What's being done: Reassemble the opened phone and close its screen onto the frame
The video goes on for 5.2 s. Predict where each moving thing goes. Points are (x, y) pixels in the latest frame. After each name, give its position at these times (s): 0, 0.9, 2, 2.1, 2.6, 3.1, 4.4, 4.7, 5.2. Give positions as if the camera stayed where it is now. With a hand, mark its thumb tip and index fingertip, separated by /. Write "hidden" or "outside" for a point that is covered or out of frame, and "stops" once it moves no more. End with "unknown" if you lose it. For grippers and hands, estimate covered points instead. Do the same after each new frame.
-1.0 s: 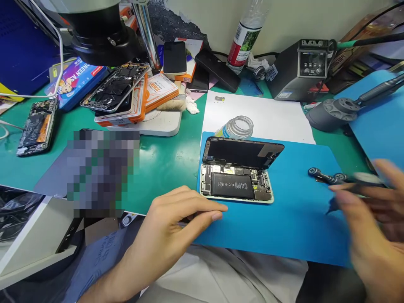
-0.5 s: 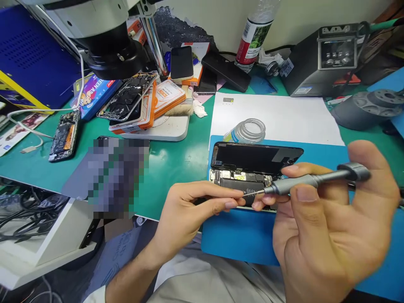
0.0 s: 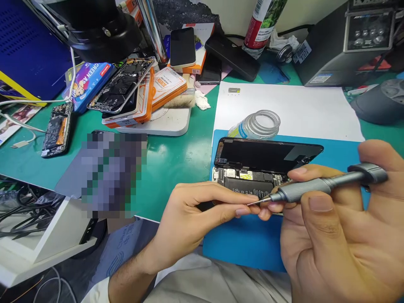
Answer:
grey precision screwdriver: (319, 187) (324, 188) (321, 189) (320, 188) (317, 189) hidden hidden hidden (309, 167)
left hand: (250, 208)/(262, 199) (249, 207)/(259, 199) (249, 208)/(261, 203) (250, 209)/(263, 204) (254, 214)/(265, 208) (243, 205)/(255, 205) (244, 208)/(254, 215) (242, 206)/(255, 213) (244, 210)/(257, 215)
right hand: (297, 188)/(377, 137) (304, 185)/(393, 142) (302, 189)/(381, 140) (301, 188)/(377, 139) (296, 189)/(364, 135) unknown

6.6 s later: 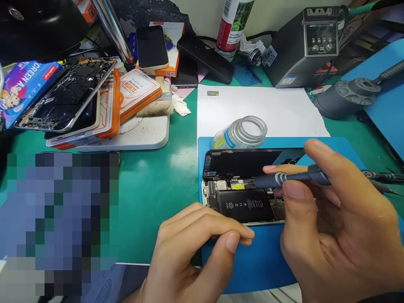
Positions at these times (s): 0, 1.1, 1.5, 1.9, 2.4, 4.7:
grey precision screwdriver: (287, 178) (320, 200) (333, 209) (329, 207) (308, 201) outside
small metal shield plate: (213, 93) (213, 93) (213, 93) (213, 93) (213, 93) (226, 56)
left hand: (242, 234)/(262, 243) (251, 235)/(269, 236) (250, 234)/(271, 227) (252, 240)/(279, 227) (256, 245)/(284, 234) (232, 51)/(222, 51)

